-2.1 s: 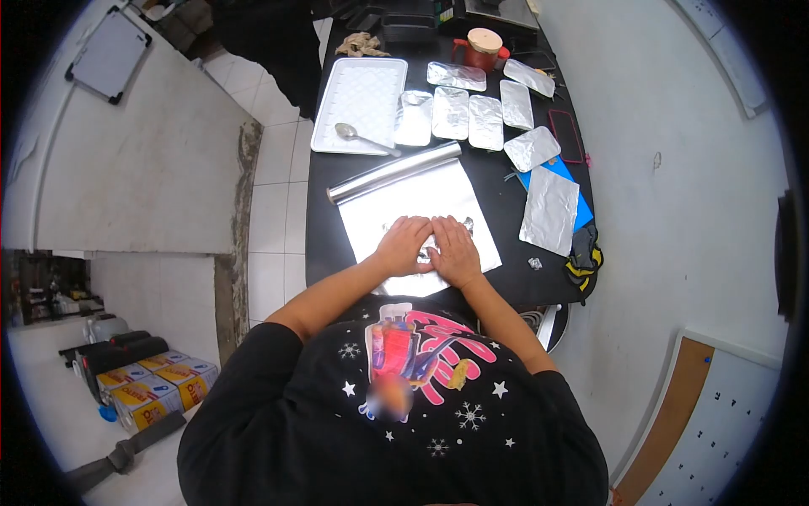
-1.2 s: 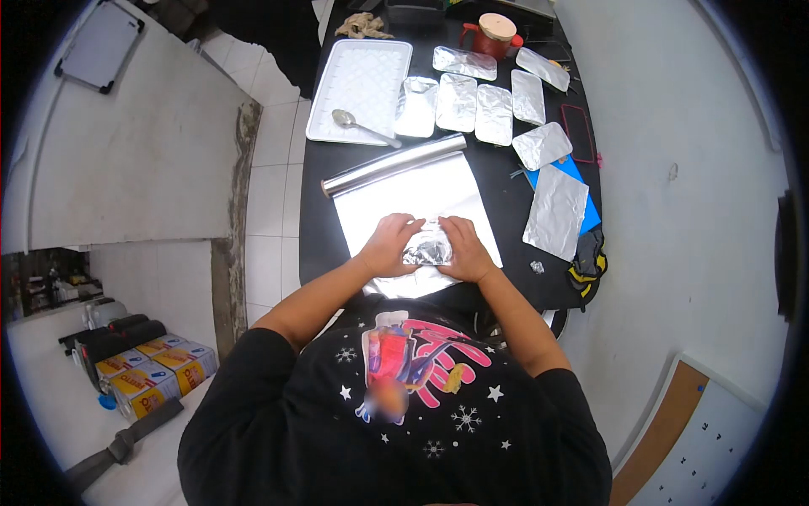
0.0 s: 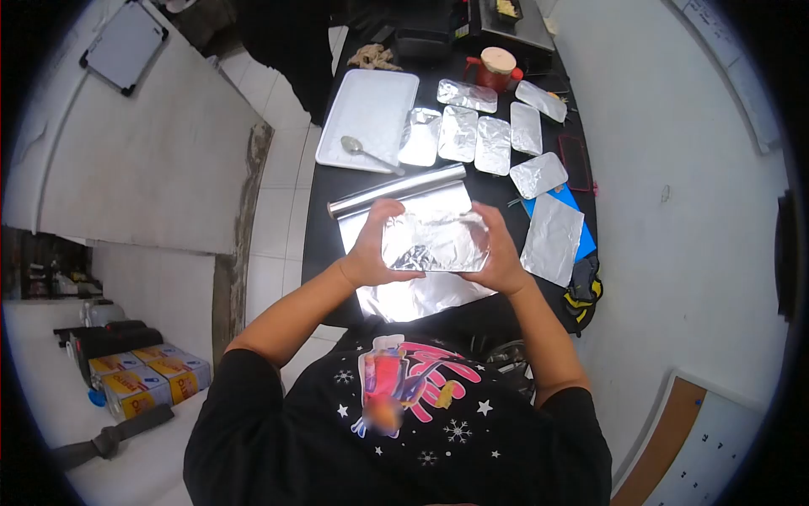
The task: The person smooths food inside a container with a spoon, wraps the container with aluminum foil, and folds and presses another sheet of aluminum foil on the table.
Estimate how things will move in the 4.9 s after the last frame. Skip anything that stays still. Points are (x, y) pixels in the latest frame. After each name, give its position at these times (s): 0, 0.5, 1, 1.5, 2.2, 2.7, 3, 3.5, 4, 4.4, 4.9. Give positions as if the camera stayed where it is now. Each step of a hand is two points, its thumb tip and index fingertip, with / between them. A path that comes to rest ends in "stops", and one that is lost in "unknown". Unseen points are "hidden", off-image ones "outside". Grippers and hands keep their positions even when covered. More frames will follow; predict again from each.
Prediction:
foil-covered food container: (435, 240) (458, 174) (466, 155) (474, 162) (475, 154) (493, 148) (501, 150) (515, 129) (528, 126) (533, 125) (542, 124)
left hand: (420, 272)/(404, 210) (444, 226)/(415, 120) (448, 210)/(418, 110) (449, 225)/(415, 118) (447, 217)/(420, 115) (464, 214)/(435, 104) (469, 214)/(448, 111) (486, 196)/(487, 105) (505, 191)/(474, 81) (512, 186)/(475, 79) (522, 179)/(491, 91)
right hand: (453, 267)/(473, 205) (478, 225)/(519, 129) (493, 226)/(541, 97) (500, 251)/(561, 94) (495, 234)/(542, 108) (519, 230)/(544, 110) (523, 229)/(550, 116) (518, 213)/(554, 106) (529, 185)/(569, 104) (532, 182)/(574, 105) (645, 186)/(599, 100)

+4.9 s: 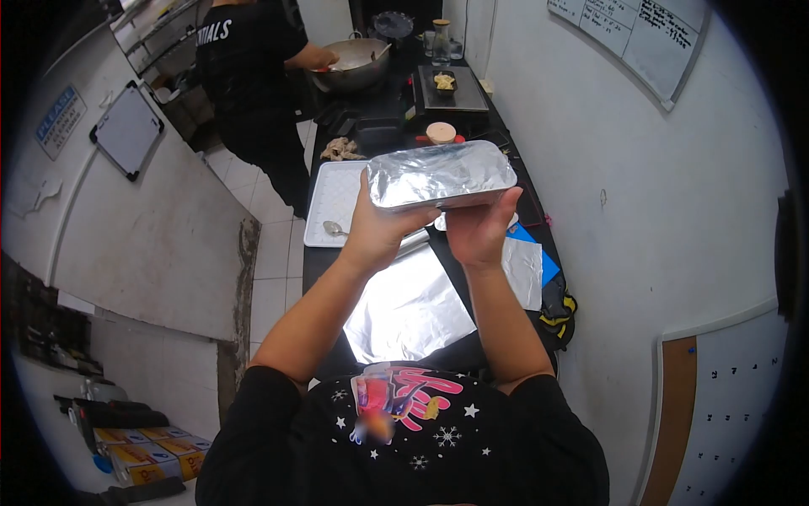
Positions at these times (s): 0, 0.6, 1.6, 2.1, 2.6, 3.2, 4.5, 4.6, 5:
foil-covered food container: (441, 176) (485, 202) (483, 197) (478, 209) (485, 223) (454, 231) (482, 218) (478, 204) (481, 172)
left hand: (436, 213)/(409, 164) (422, 237)/(409, 189) (465, 265)/(414, 207) (458, 289)/(436, 233) (432, 306)/(441, 276) (452, 287)/(403, 202) (480, 244)/(487, 191) (477, 227)/(488, 180) (475, 184)/(492, 156)
right hand: (520, 188)/(481, 146) (495, 182)/(466, 165) (518, 192)/(489, 164) (511, 209)/(484, 181) (519, 221)/(496, 194) (496, 224)/(469, 196) (509, 242)/(495, 232) (514, 253)/(502, 241) (529, 289)/(516, 279)

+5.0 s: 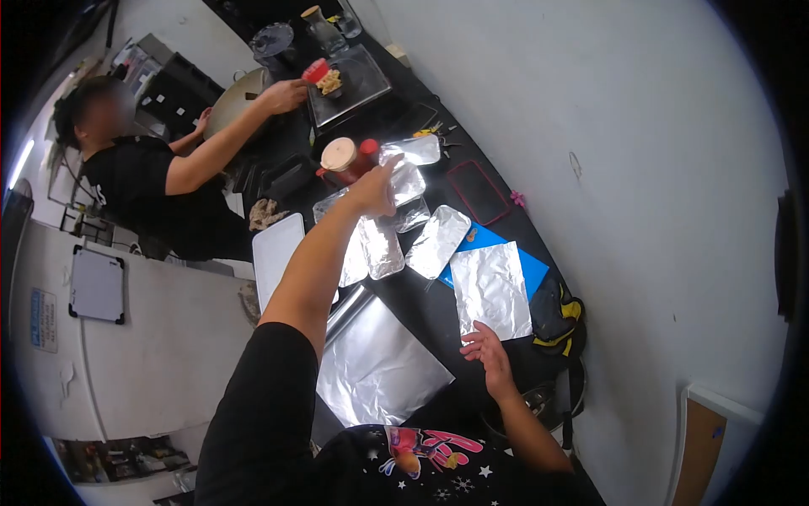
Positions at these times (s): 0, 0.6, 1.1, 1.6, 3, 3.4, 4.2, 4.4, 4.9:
left hand: (390, 211)/(401, 160) (395, 206)/(403, 149) (275, 291)/(260, 271) (293, 388)/(284, 379) (318, 416)/(295, 399) (313, 416)/(285, 394) (340, 297)/(296, 266) (341, 293)/(297, 264) (338, 288)/(292, 263)
right hand: (488, 347)/(476, 324) (486, 341)/(478, 317) (511, 332)/(511, 320) (411, 399)/(410, 388) (429, 422)/(433, 407) (423, 390)/(423, 372) (451, 388)/(451, 375) stops

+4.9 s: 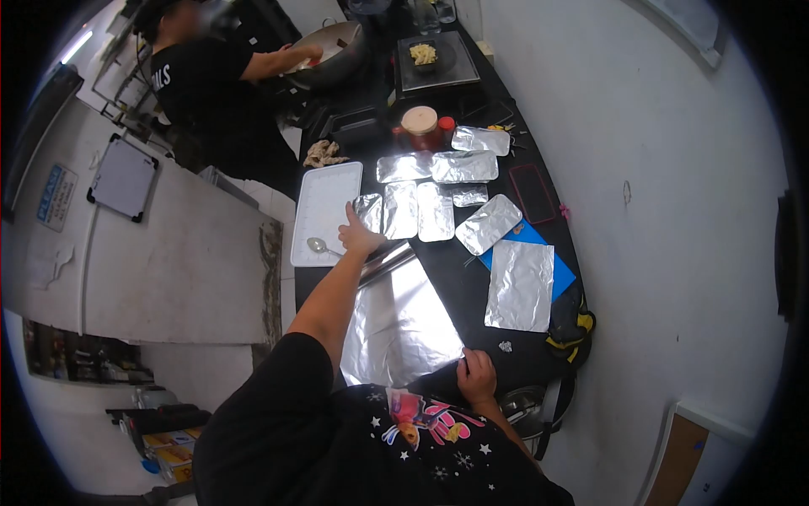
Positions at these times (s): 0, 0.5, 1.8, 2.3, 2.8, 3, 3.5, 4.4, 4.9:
foil-covered food container: (368, 215) (399, 203) (489, 220) stops
left hand: (383, 240)/(345, 203) (385, 230)/(381, 172) (382, 231)/(392, 194) (320, 356)/(309, 335) (350, 369)/(349, 344) (345, 372)/(344, 348) (349, 392)/(360, 377) (351, 397)/(343, 376) (343, 384)/(342, 378)
right hand: (461, 361)/(465, 350) (461, 361)/(466, 351) (460, 362)/(465, 352) (459, 361)/(463, 350) (425, 351)/(423, 330) (436, 363)/(437, 341) (453, 348)/(470, 343) (454, 337)/(452, 342) (470, 377)/(470, 378)

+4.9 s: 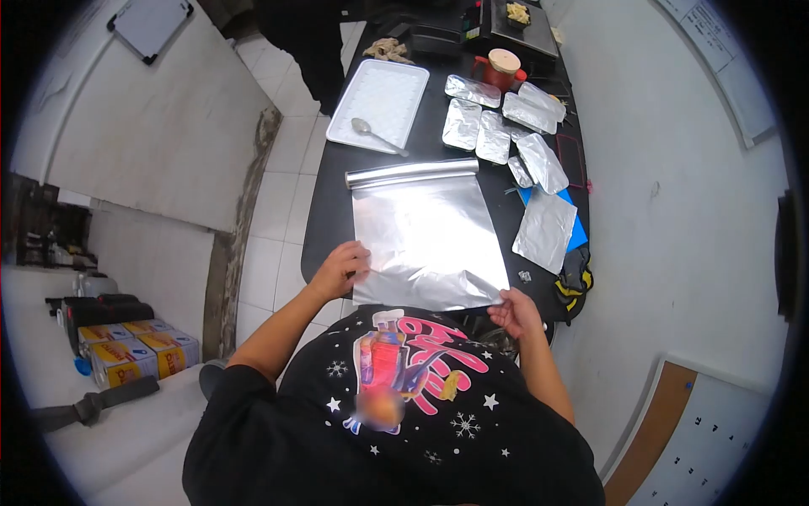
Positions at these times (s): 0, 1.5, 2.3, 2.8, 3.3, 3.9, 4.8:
aluminum foil roll with unrolled sheet: (422, 233) (407, 240) (410, 211) stops
left hand: (363, 274)/(367, 267) (350, 252)/(357, 244) (358, 244)/(355, 242) (355, 250)/(342, 239) (360, 250)/(336, 226) (356, 244)/(342, 220) (394, 279)/(405, 256)
right hand: (503, 291)/(500, 293) (473, 278)/(464, 255) (471, 241)/(475, 248) (465, 249)/(473, 239) (471, 250)/(482, 240) stops

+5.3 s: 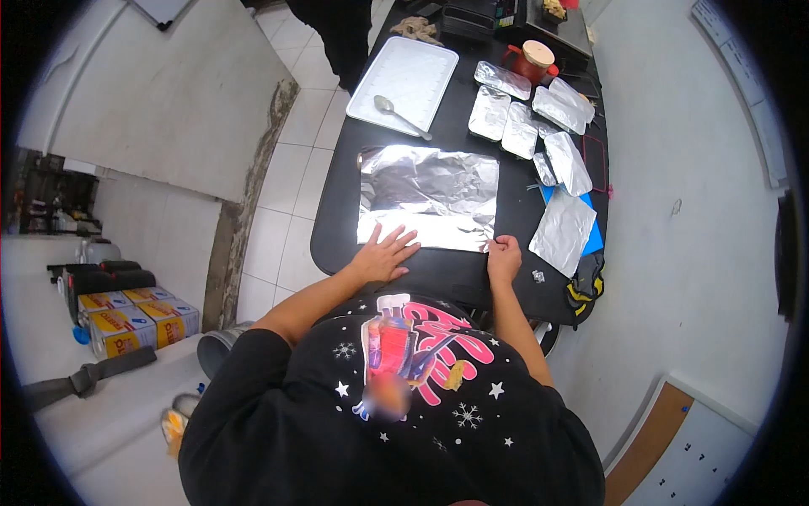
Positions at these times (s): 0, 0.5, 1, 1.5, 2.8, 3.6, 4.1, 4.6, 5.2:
aluminum foil roll with unrolled sheet: (427, 197) (427, 197) (427, 199) (425, 198) (407, 215) (425, 248) stops
left hand: (406, 272)/(417, 245) (405, 272)/(416, 245) (390, 276)/(398, 246) (350, 272)/(346, 243) (378, 285)/(379, 282) (480, 243)/(476, 237) (490, 255)/(479, 234) stops
right hand: (492, 241)/(499, 242) (418, 280)/(417, 253) (476, 270)/(496, 250) (425, 270)/(428, 245) (504, 272)/(497, 259) (470, 327)/(464, 324) (464, 336)/(451, 330) (459, 333)/(447, 328) (443, 325)/(428, 322)

